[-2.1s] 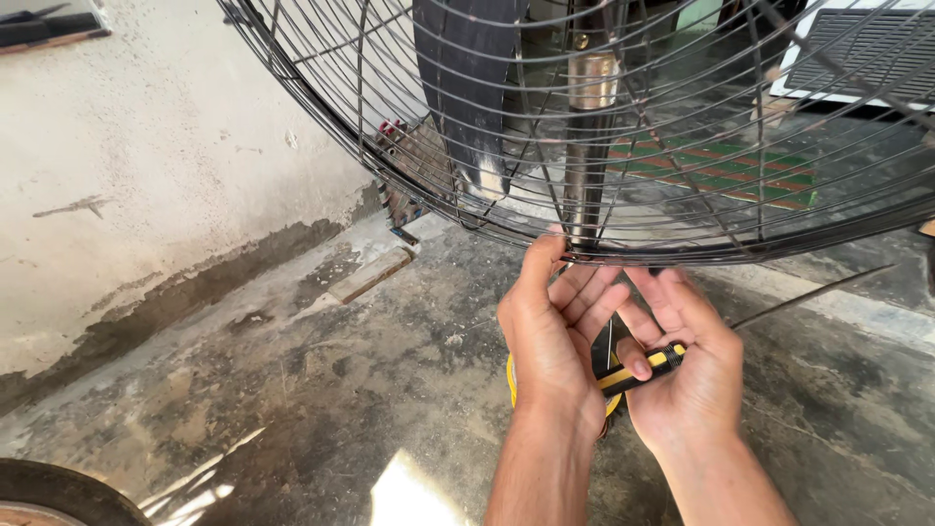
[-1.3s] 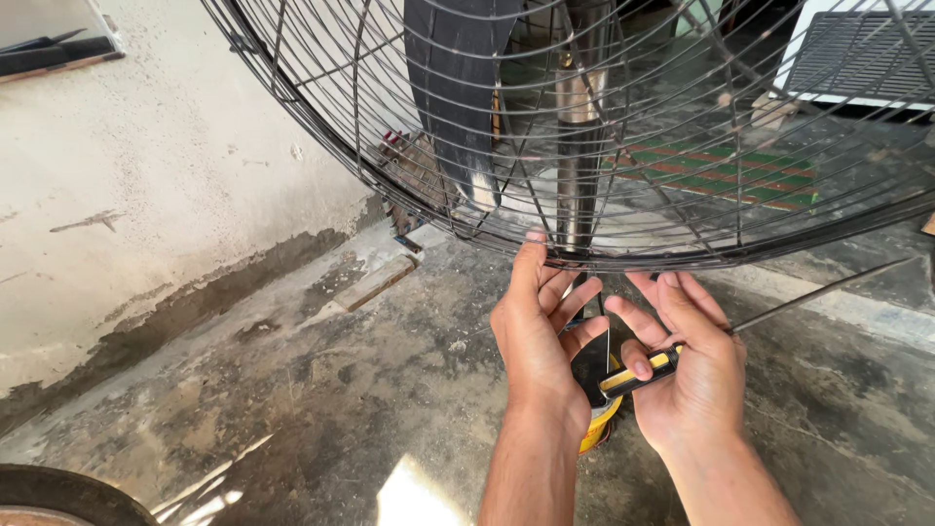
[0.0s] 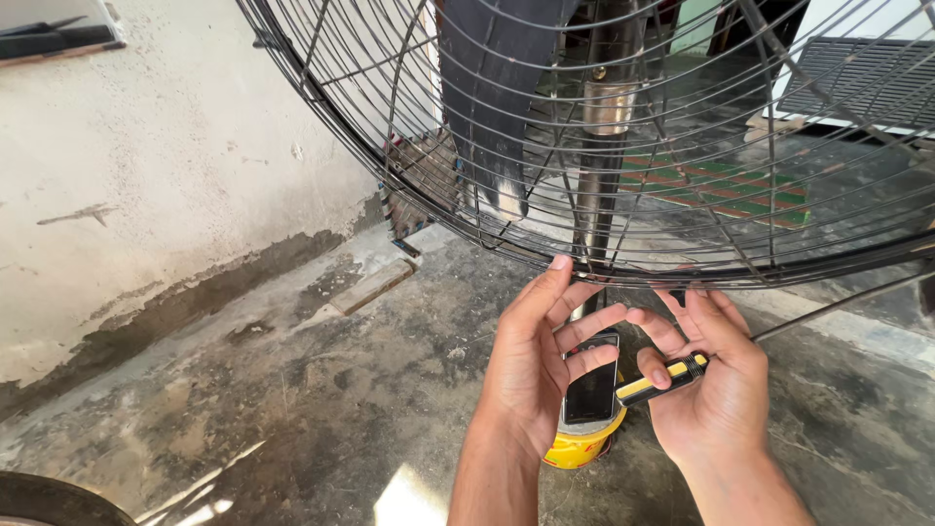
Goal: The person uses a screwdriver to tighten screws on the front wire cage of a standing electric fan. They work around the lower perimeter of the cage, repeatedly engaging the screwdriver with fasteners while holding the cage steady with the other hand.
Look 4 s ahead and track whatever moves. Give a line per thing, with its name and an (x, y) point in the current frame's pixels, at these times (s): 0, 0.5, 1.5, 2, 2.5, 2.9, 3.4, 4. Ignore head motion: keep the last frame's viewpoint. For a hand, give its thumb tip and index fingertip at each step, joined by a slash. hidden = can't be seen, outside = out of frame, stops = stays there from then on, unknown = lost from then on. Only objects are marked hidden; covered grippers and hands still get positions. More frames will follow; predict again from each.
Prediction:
yellow and black screwdriver: (695, 362) (709, 361) (702, 366) (656, 369) (613, 371) (457, 324) (436, 294) (423, 292)
standing fan with black wire cage: (599, 120) (601, 113) (650, 108) (601, 118) (537, 114) (496, 95) (460, 98) (460, 99)
left hand: (557, 259)/(587, 272) (554, 258)/(582, 265) (662, 290)/(632, 284) (540, 278)/(540, 273) (405, 226)/(425, 220) (404, 222)/(403, 217) (382, 198)/(393, 180) (377, 182)/(384, 160)
right hand: (704, 294)/(697, 287) (699, 299)/(703, 294) (691, 288)/(686, 279) (654, 297)/(642, 298) (639, 299)/(607, 292) (462, 259)/(450, 251) (442, 232)/(438, 230) (427, 220)/(424, 222)

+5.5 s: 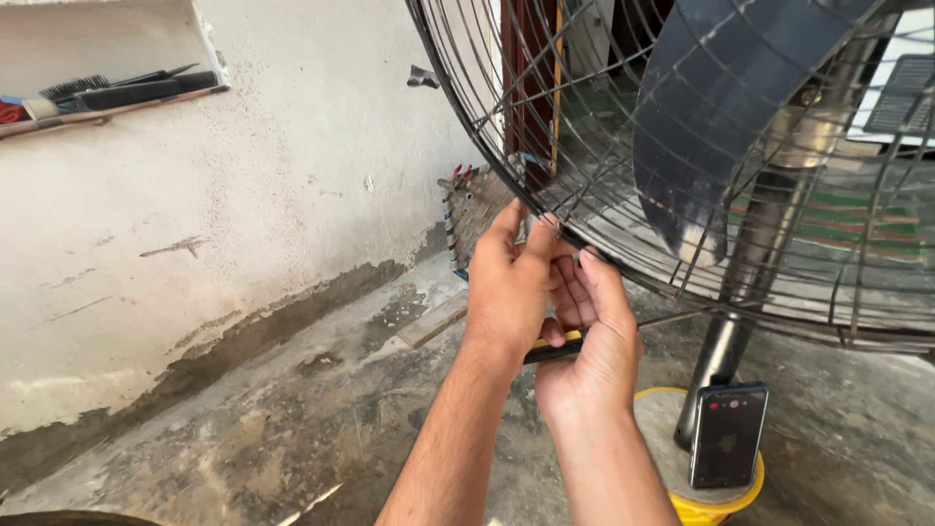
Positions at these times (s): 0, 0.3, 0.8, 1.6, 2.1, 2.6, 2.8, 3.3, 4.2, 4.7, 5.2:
yellow and black screwdriver: (576, 340) (577, 338) (579, 341) (566, 344) (565, 338) (568, 334) (570, 334) (563, 342) (563, 358) (568, 374) (633, 395)
standing fan with black wire cage: (701, 139) (697, 151) (694, 159) (692, 161) (691, 162) (691, 166) (688, 166) (696, 164) (690, 156) (690, 156) (728, 181)
left hand: (547, 219)/(544, 198) (547, 220)/(546, 199) (548, 222)/(557, 209) (550, 227)/(545, 203) (547, 228)/(544, 204) (548, 225)/(556, 208) (547, 221)/(553, 202) (555, 214)/(538, 190) (526, 245)/(523, 229) (529, 244)/(542, 238) (555, 249)/(579, 274)
right hand: (595, 258)/(580, 253) (593, 258)/(578, 253) (597, 262)/(579, 254) (606, 258)/(579, 254) (600, 252)/(575, 248) (595, 257)/(576, 252) (596, 258)/(573, 252) (598, 254)/(573, 251) (583, 275)/(571, 279) (568, 305)/(546, 305) (611, 325)/(586, 355)

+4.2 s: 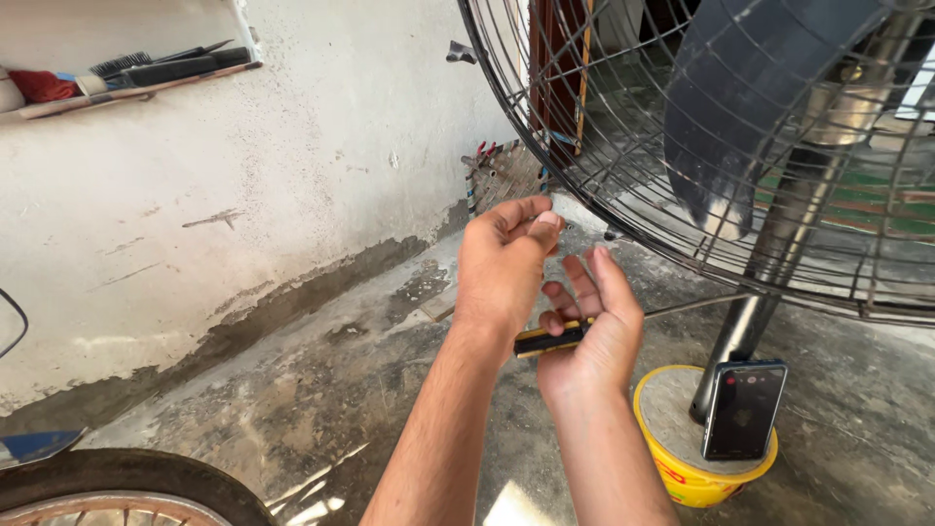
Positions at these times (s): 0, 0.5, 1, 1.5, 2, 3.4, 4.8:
yellow and black screwdriver: (581, 329) (585, 345) (648, 366) (723, 403) (736, 415) (719, 414) (730, 395)
standing fan with black wire cage: (723, 131) (723, 131) (752, 162) (734, 167) (750, 167) (724, 157) (746, 136)
left hand: (551, 219)/(547, 203) (552, 218)/(564, 213) (576, 226)/(599, 250) (598, 258)/(613, 264) (620, 264)/(628, 263) (590, 251)/(600, 250) (636, 259)/(642, 255)
right hand: (604, 249)/(592, 254) (588, 279)/(565, 280) (628, 299)/(602, 328) (673, 338)/(670, 376) (678, 367)/(666, 367) (670, 359)/(653, 366) (717, 324)/(658, 323)

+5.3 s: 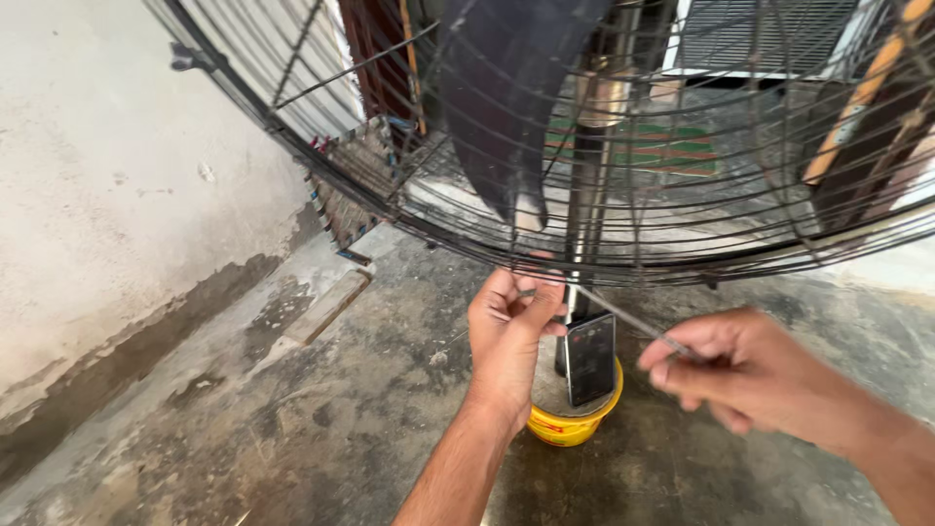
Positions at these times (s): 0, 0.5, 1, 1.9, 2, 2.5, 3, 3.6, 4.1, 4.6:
yellow and black screwdriver: (692, 357) (783, 352) (885, 356) (801, 335) (806, 333) (786, 333) (768, 330) (764, 323) (764, 328) (750, 332)
standing fan with black wire cage: (562, 120) (551, 118) (560, 107) (580, 99) (584, 101) (582, 117) (567, 129) (552, 139) stops
left hand: (555, 281)/(553, 280) (592, 296)/(591, 291) (676, 297)/(671, 295) (704, 281)/(712, 281) (703, 285)/(713, 285) (689, 286)/(694, 278) (659, 283)/(657, 279) stops
right hand: (652, 375)/(648, 365) (724, 341)/(733, 326) (889, 287)/(823, 320) (734, 290)/(727, 283) (732, 288)/(728, 283) (723, 280)/(705, 285) (705, 283)/(692, 290) (706, 280)/(694, 282) (708, 283)/(688, 295) (700, 288)/(684, 292)

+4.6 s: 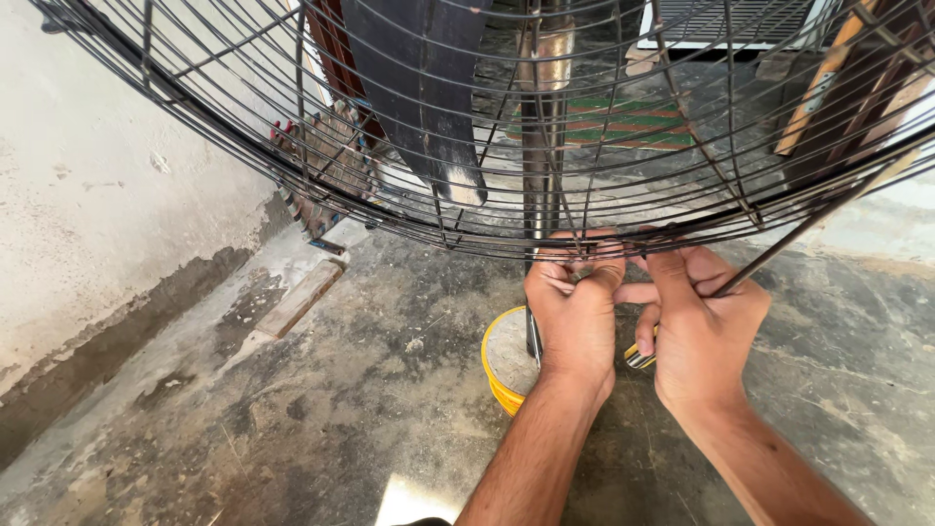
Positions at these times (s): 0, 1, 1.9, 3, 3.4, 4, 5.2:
yellow and black screwdriver: (710, 298) (716, 294) (735, 303) outside outside outside outside
standing fan with black wire cage: (497, 102) (503, 95) (513, 60) (592, 38) (544, 51) (563, 34) (588, 17)
left hand: (620, 255)/(610, 242) (626, 251)/(617, 246) (634, 259)/(628, 254) outside (651, 268)/(673, 296) (744, 237)/(766, 244) (755, 218)/(794, 250)
right hand: (658, 254)/(643, 258) (654, 245)/(647, 253) (676, 269)/(666, 255) outside outside outside outside

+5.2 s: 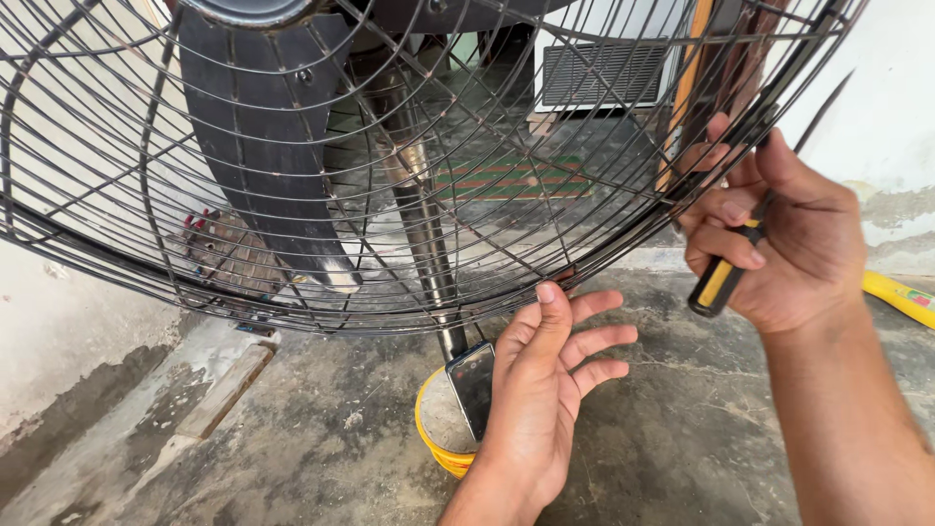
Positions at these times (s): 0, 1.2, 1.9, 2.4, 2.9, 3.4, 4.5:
yellow and black screwdriver: (747, 237) (735, 230) (860, 202) (731, 249) (835, 204) stops
left hand: (545, 287)/(590, 304) (743, 343)/(709, 306) (677, 358)/(680, 310) (669, 371)/(668, 314) (678, 359)/(654, 260) (680, 361)/(658, 262) (677, 373)/(661, 281)
right hand: (780, 130)/(729, 125) (767, 140)/(720, 131) (749, 120)/(763, 133) (737, 124)/(751, 135) (752, 122)/(767, 136) (745, 131)/(778, 151) (736, 129)/(736, 132)

